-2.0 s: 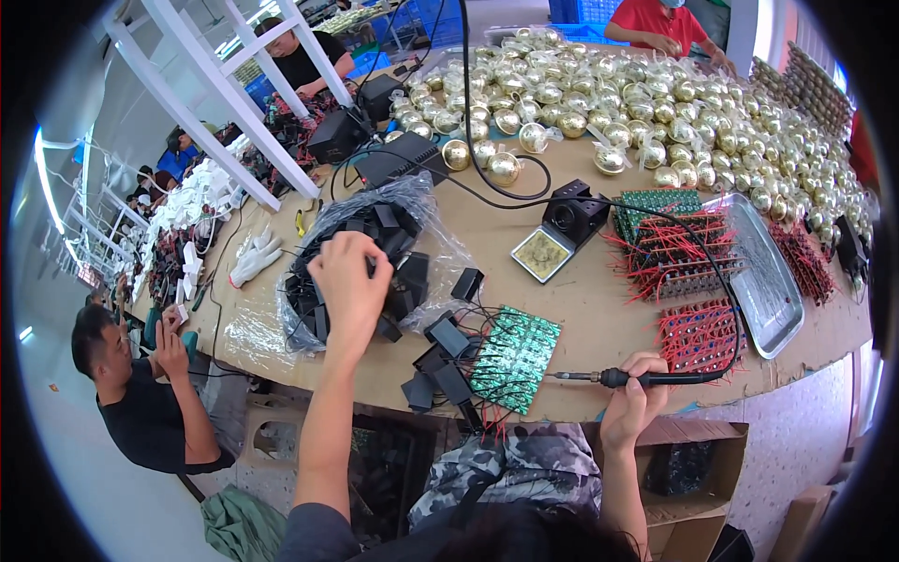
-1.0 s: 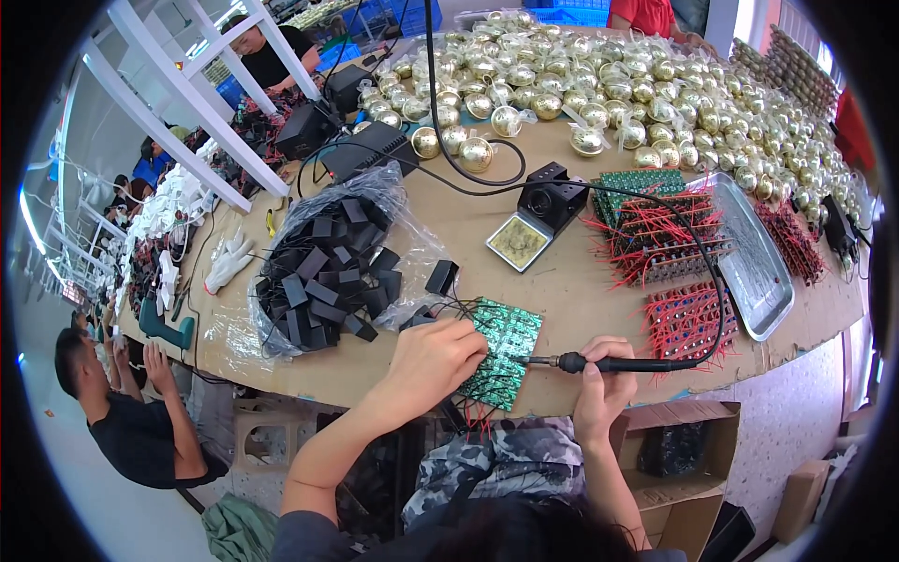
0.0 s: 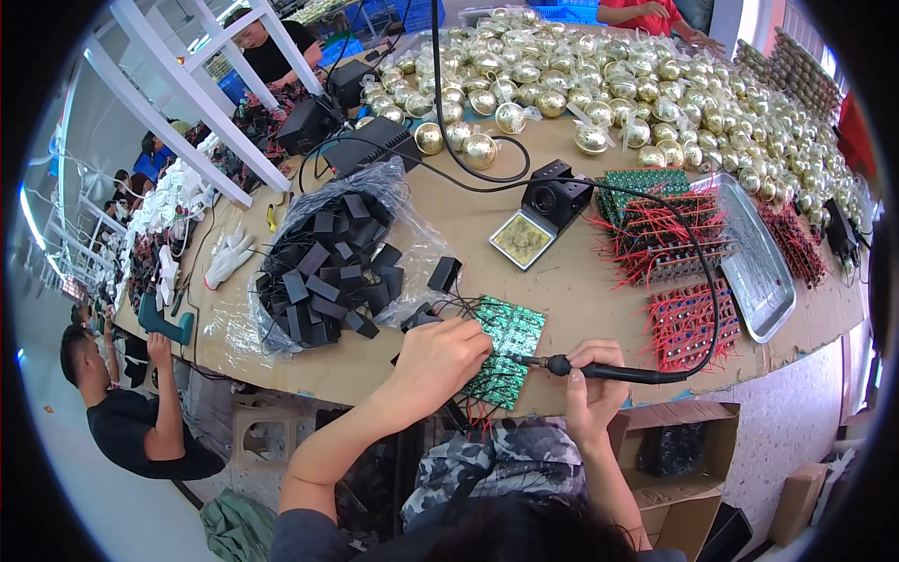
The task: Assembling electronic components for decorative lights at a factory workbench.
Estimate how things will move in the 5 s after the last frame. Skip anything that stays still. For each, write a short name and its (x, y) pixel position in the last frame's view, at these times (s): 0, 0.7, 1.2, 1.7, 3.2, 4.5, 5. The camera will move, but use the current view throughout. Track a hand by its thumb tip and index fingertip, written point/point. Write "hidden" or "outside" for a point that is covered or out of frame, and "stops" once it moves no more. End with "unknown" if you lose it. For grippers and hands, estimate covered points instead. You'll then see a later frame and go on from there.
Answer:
black soldering iron: (570, 367) (566, 364) (601, 361) (606, 361) (608, 358) hidden (591, 372)
left hand: (484, 356)/(480, 353) (483, 355)/(479, 353) (483, 355)/(479, 353) (482, 356)/(479, 353) (496, 357)/(497, 353) (506, 358)/(505, 356) (508, 358)/(506, 355)
right hand: (570, 369)/(578, 359) (566, 367)/(573, 357) (602, 360)/(611, 350) (611, 363)/(618, 350) (611, 357)/(623, 348) unknown

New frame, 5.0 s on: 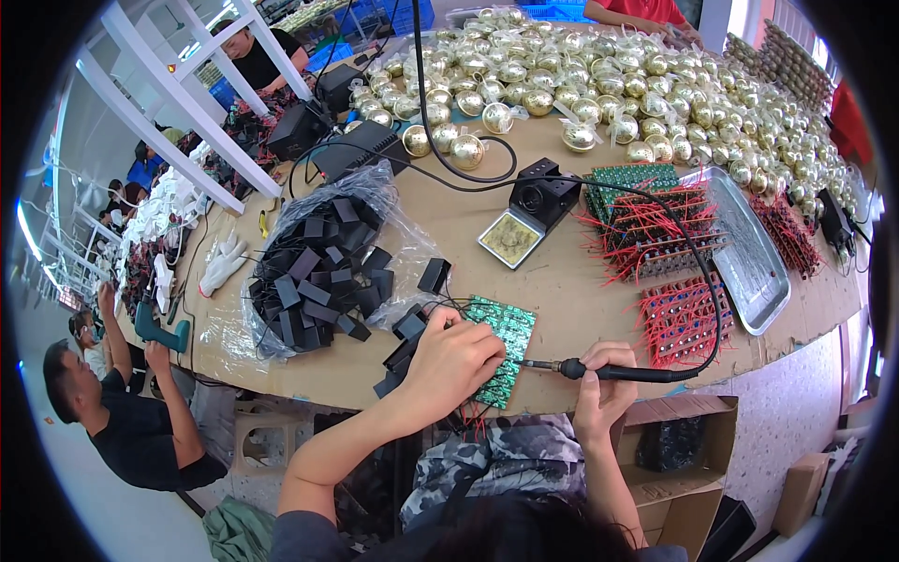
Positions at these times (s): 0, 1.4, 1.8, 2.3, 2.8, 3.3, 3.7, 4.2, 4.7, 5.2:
black soldering iron: (583, 370) (606, 364) (611, 359) (612, 361) (608, 361) (606, 355) (595, 351) (572, 356) (565, 355) (565, 356)
left hand: (499, 357)/(497, 355) (499, 358)/(497, 356) (501, 354)/(497, 338) (264, 281)/(250, 281) (225, 260)/(226, 260) (451, 321)/(461, 319) (484, 342)/(485, 338) (472, 340)/(478, 337) stops
right hand: (584, 370)/(593, 364) (612, 364)/(620, 353) (614, 362)/(622, 350) (614, 360)/(622, 352) (612, 361)/(620, 351) (612, 356)/(620, 346) (602, 350)/(609, 342) (573, 356)/(583, 347) (565, 355)/(574, 347) (565, 356)/(573, 348)

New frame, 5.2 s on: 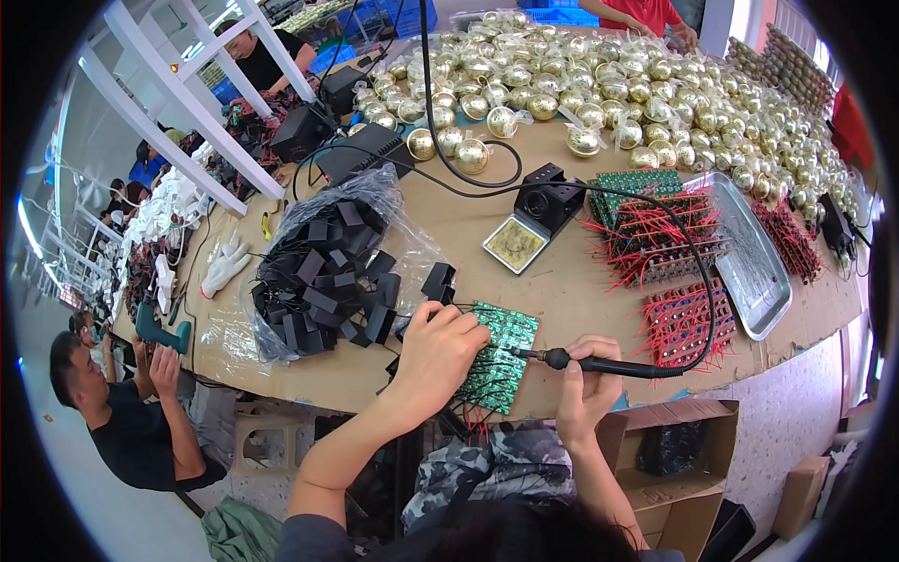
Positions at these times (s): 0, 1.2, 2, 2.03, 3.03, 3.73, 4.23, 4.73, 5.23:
black soldering iron: (569, 361) (616, 357) (613, 357) (613, 357) (611, 357) (593, 363) (589, 364) (589, 364) (609, 359)
small black plastic case with wires: hidden hidden (439, 298) (441, 298) (464, 298) (465, 307) stops
left hand: (476, 343)/(480, 341) (474, 344)/(480, 341) (455, 300)/(461, 288) (455, 305)/(462, 294) (495, 345)/(498, 341) (500, 350)/(498, 343) (493, 348)/(497, 344) unknown
right hand: (570, 362)/(577, 353) (619, 357)/(627, 348) (620, 358)/(627, 348) (619, 358)/(626, 348) (617, 358)/(624, 350) (596, 363)/(604, 355) (593, 363)/(600, 356) (590, 364)/(599, 356) (611, 361)/(620, 350)

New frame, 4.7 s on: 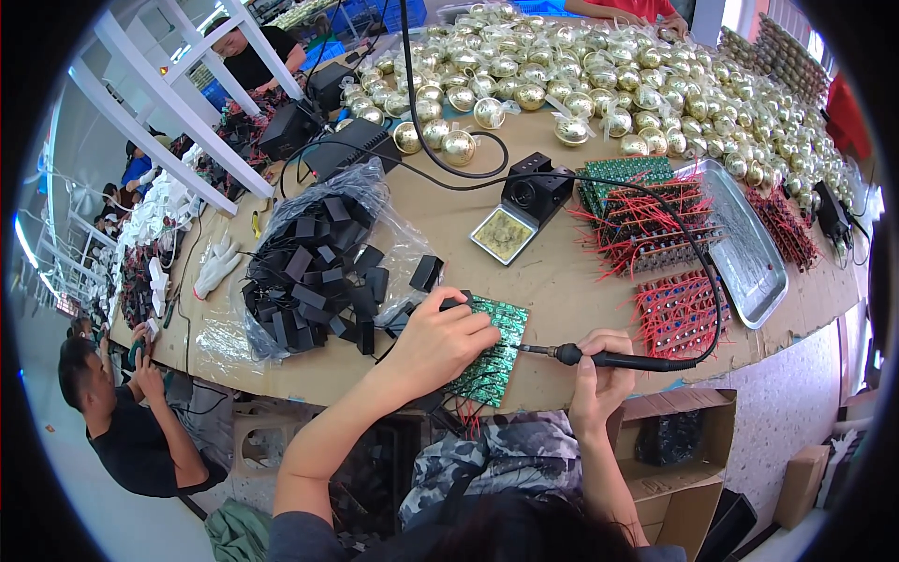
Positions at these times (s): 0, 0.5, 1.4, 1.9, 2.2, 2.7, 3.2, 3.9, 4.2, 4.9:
black soldering iron: (580, 355) (601, 349) (609, 350) (609, 351) (606, 350) (610, 352) (603, 345) (557, 345) stops
small black plastic case with wires: (456, 300) (457, 300) (461, 320) (452, 298) (452, 298) hidden hidden hidden hidden hidden
right hand: (581, 355)/(590, 347) (602, 352)/(612, 341) (613, 351)/(619, 340) (612, 349)/(619, 340) (610, 348)/(617, 340) (613, 353)/(623, 343) (608, 346)/(615, 336) (557, 346)/(565, 337) stops

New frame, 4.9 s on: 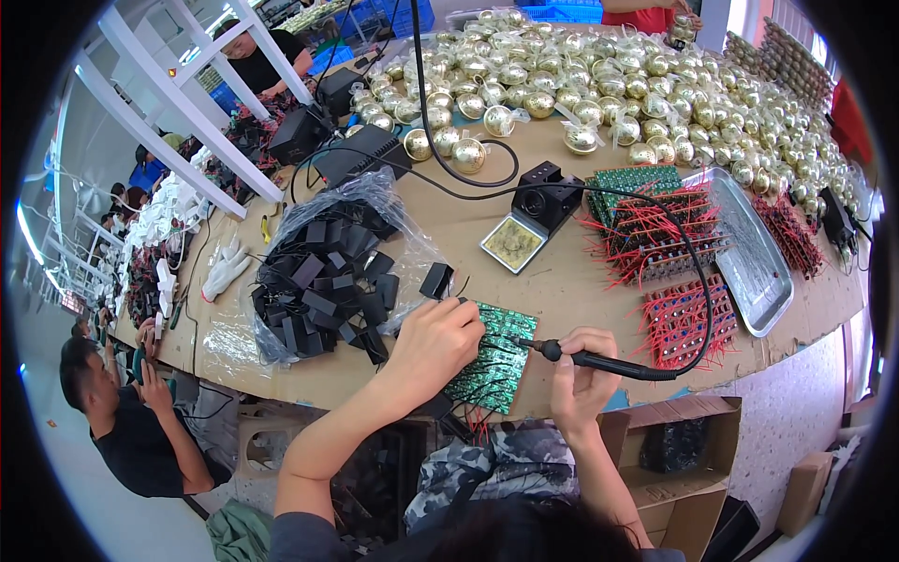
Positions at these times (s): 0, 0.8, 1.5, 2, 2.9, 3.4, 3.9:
black soldering iron: (563, 353) (602, 353) (615, 351) (614, 351) (592, 351) stops
left hand: (471, 343)/(468, 340) (472, 343)/(471, 337) (480, 335)/(479, 322) (477, 298)/(474, 290) (510, 339)/(506, 335) stops
right hand: (564, 353)/(570, 346) (604, 352)/(614, 344) (616, 353)/(626, 343) (616, 353)/(625, 343) (593, 355)/(601, 344) stops

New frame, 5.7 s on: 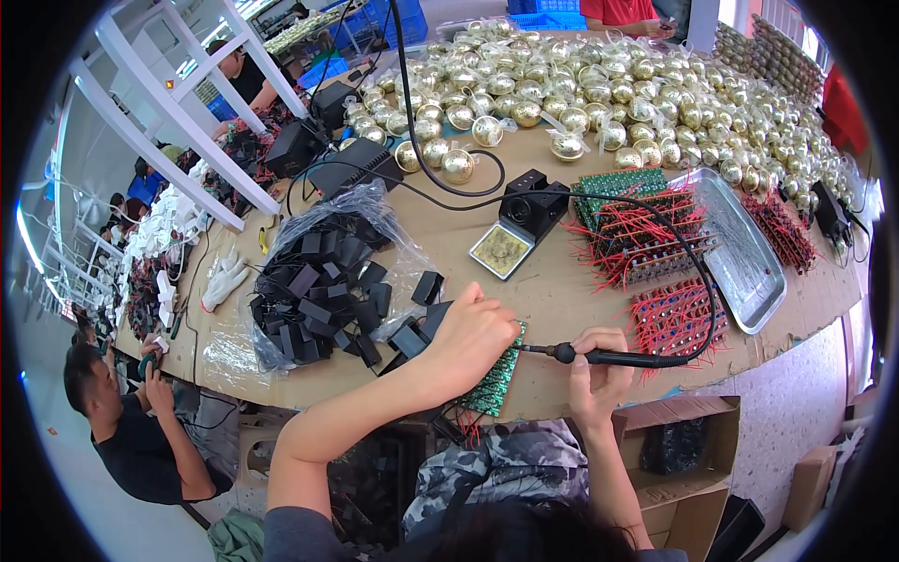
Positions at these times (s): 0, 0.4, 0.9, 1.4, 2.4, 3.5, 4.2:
black soldering iron: (576, 354) (597, 354) (600, 356) (607, 357) (605, 355) (559, 343) (558, 343)
left hand: (502, 339)/(502, 341) (501, 338)/(500, 341) (501, 337)/(497, 340) (483, 309)/(473, 296) (426, 268)/(433, 263) (480, 315)/(478, 309) (478, 321)/(476, 315)
right hand: (576, 354)/(584, 346) (600, 355)/(608, 346) (602, 355)/(610, 347) (607, 356)/(615, 348) (605, 355)/(614, 347) (556, 345)/(564, 334) (557, 345)/(564, 335)

